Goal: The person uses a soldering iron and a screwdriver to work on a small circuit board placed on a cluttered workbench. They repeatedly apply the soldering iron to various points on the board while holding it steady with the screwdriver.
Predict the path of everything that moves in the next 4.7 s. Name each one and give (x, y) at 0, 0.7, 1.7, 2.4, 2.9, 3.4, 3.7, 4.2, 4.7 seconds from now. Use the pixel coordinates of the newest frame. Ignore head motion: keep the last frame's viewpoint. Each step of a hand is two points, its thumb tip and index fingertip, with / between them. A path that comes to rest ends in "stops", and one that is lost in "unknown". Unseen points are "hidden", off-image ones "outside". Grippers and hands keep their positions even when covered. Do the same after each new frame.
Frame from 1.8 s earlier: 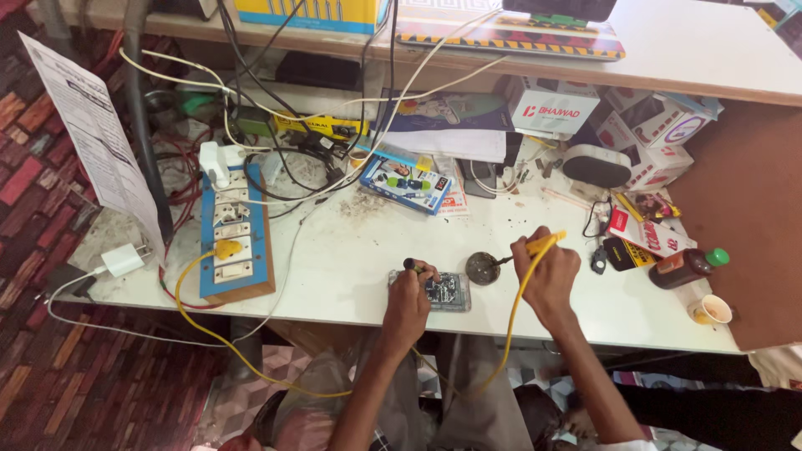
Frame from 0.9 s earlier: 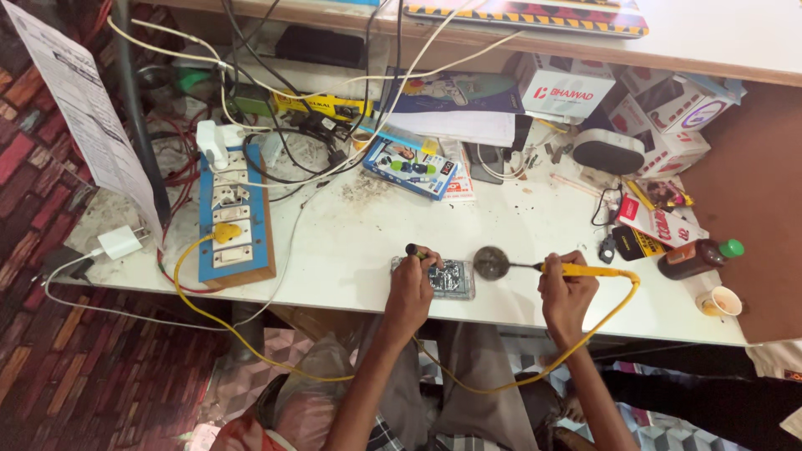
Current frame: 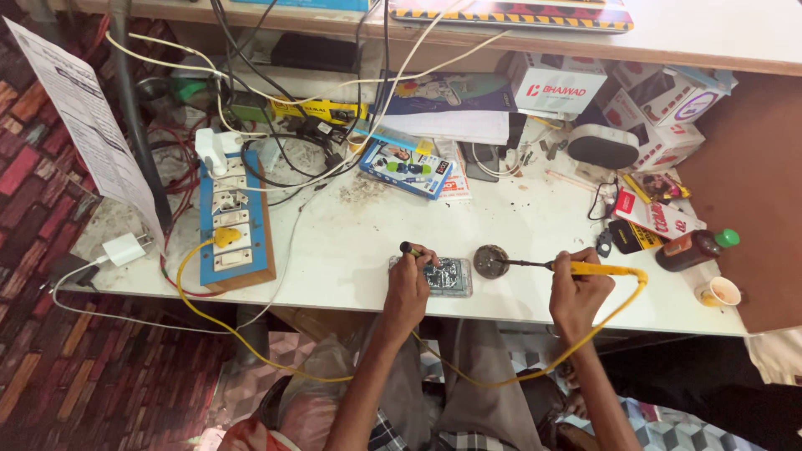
yellow soldering iron: (574, 267) (555, 262) (556, 286) (545, 284) (545, 283) (536, 286) (530, 287) (534, 291) (534, 283)
small round metal tin: (490, 262) (474, 245) (455, 244) stops
right hand: (564, 254)/(562, 270) (544, 245)/(541, 259) (550, 280)/(543, 275) (537, 272)/(527, 280) (536, 269)/(532, 281) (526, 275)/(522, 283) stops

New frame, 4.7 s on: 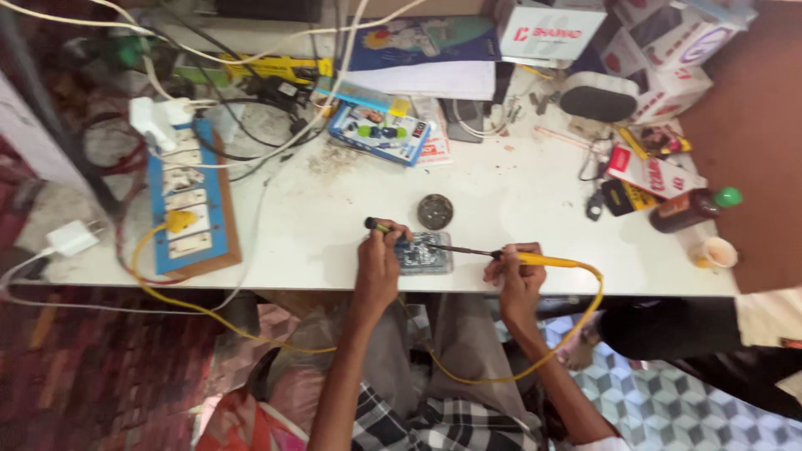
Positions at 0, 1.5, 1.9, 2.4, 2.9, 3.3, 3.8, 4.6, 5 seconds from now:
yellow soldering iron: (520, 257) (525, 268) (533, 259) (509, 244) (503, 243) (500, 238) (500, 234) (496, 233) (503, 235)
green and black screwdriver: (381, 228) (362, 234) (373, 235) (370, 232) (370, 235) (370, 228) stops
left hand: (393, 231)/(398, 233) (372, 233)/(382, 231) (379, 236)/(388, 237) (380, 237)/(390, 235) (377, 236)/(386, 239) stops
right hand: (509, 249)/(508, 254) (517, 253)/(520, 264) (526, 245)/(522, 255) (504, 234)/(499, 245) (495, 231)/(492, 245) (489, 229)/(489, 243) (488, 225)/(491, 240) stops

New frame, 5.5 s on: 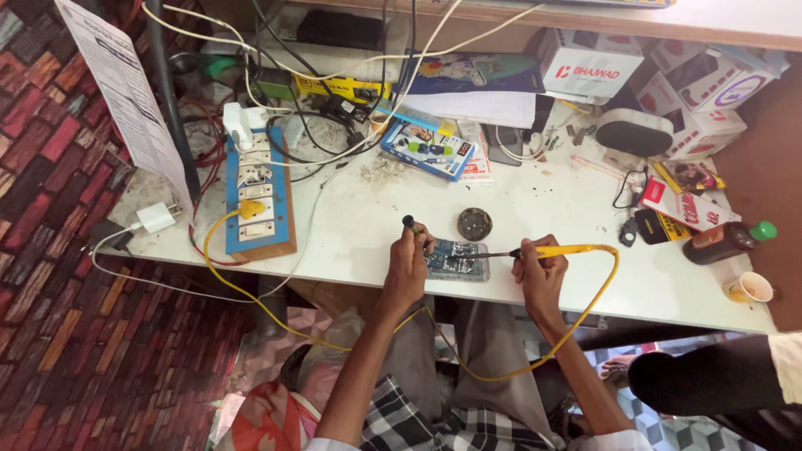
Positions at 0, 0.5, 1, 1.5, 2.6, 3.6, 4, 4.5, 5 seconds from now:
yellow soldering iron: (536, 252) (565, 268) (569, 270) (578, 270) (571, 272) (559, 272) (549, 256) (524, 233) (525, 224)
green and black screwdriver: (416, 228) (397, 221) (447, 229) (452, 232) (421, 247) (415, 226) stops
small circuit board: (460, 259) (460, 259) (460, 259) (460, 259) (435, 251) (443, 260) stops
left hand: (421, 230)/(426, 234) (406, 221)/(418, 226) (447, 246)/(436, 231) (446, 251)/(442, 227) (429, 254)/(425, 255) (424, 232)/(428, 224) (425, 236)/(431, 228) stops
right hand: (527, 240)/(525, 254) (563, 253)/(553, 264) (569, 258)/(559, 264) (578, 256)/(567, 265) (571, 258)/(561, 263) (553, 266)/(547, 269) (537, 250)/(539, 249) (509, 222)/(512, 233) (512, 214)/(517, 227)

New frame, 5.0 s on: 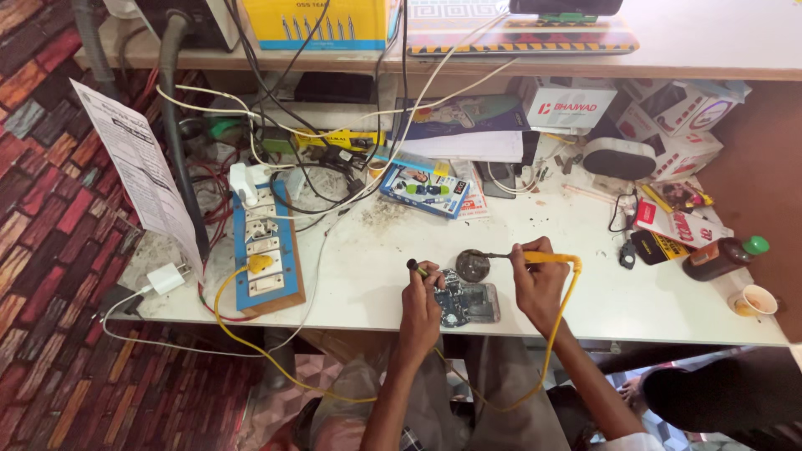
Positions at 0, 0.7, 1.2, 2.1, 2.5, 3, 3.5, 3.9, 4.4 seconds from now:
yellow soldering iron: (529, 257) (531, 263) (535, 272) (531, 279) (549, 282) (579, 311) (564, 303) stops
green and black screwdriver: (420, 269) (420, 272) (418, 269) (419, 272) (423, 269) (438, 269) (438, 257) (422, 263) (430, 258)
left hand: (429, 277)/(434, 269) (427, 278)/(434, 271) (426, 277)/(432, 271) (427, 275)/(434, 275) (427, 277)/(435, 273) (441, 286)/(451, 268) (444, 266)/(450, 262) (433, 269)/(440, 266) (439, 263)/(445, 259)
right hand: (515, 248)/(521, 260) (517, 251)/(521, 264) (521, 260)/(524, 272) (516, 264)/(517, 275) (539, 270)/(535, 276) (577, 299)/(564, 309) (567, 301)/(558, 301) (572, 299)/(560, 299) (569, 292)/(562, 297)

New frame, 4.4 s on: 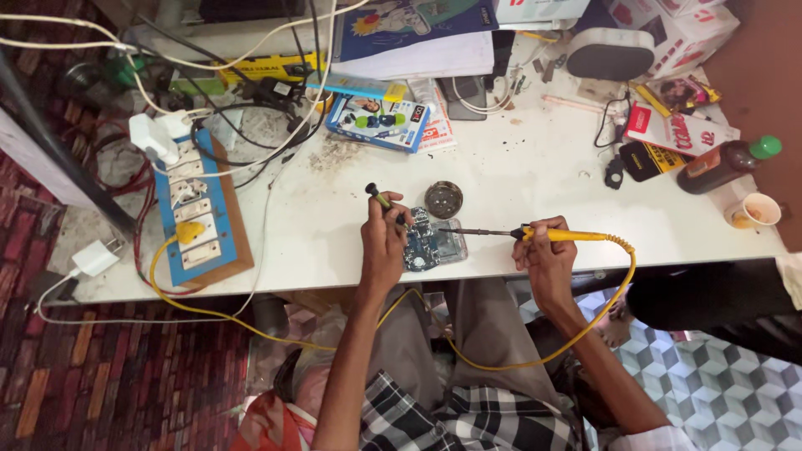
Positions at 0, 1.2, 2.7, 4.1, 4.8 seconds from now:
yellow soldering iron: (541, 234) (532, 232) (532, 239) (522, 246) (519, 239)
left hand: (392, 206)/(401, 199) (394, 213)/(401, 212) (395, 222)/(402, 212) stops
right hand: (542, 223)/(536, 229) (527, 219)/(523, 230) (527, 228)/(520, 237) (514, 235)/(512, 243) (513, 227)/(514, 236)

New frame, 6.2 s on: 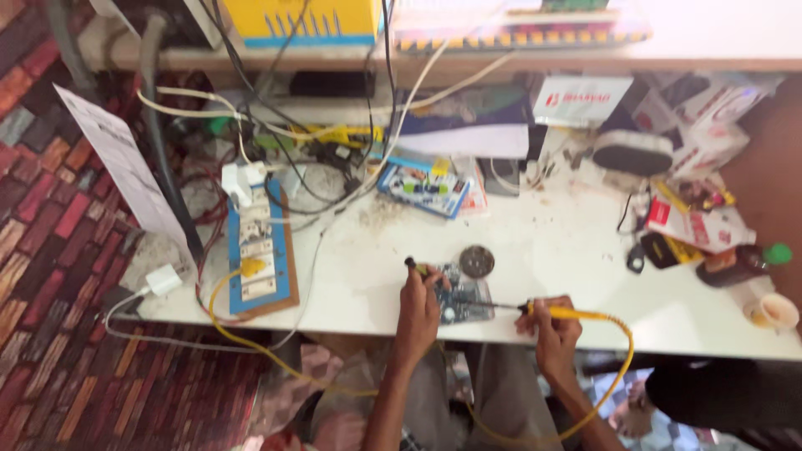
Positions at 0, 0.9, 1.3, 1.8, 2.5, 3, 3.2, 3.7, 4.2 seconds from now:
right hand: (540, 300)/(538, 307) (539, 300)/(537, 306) (553, 299)/(548, 308) (544, 300)/(540, 306) (540, 296)/(538, 303) (557, 293)/(556, 305) (550, 293)/(549, 304) stops

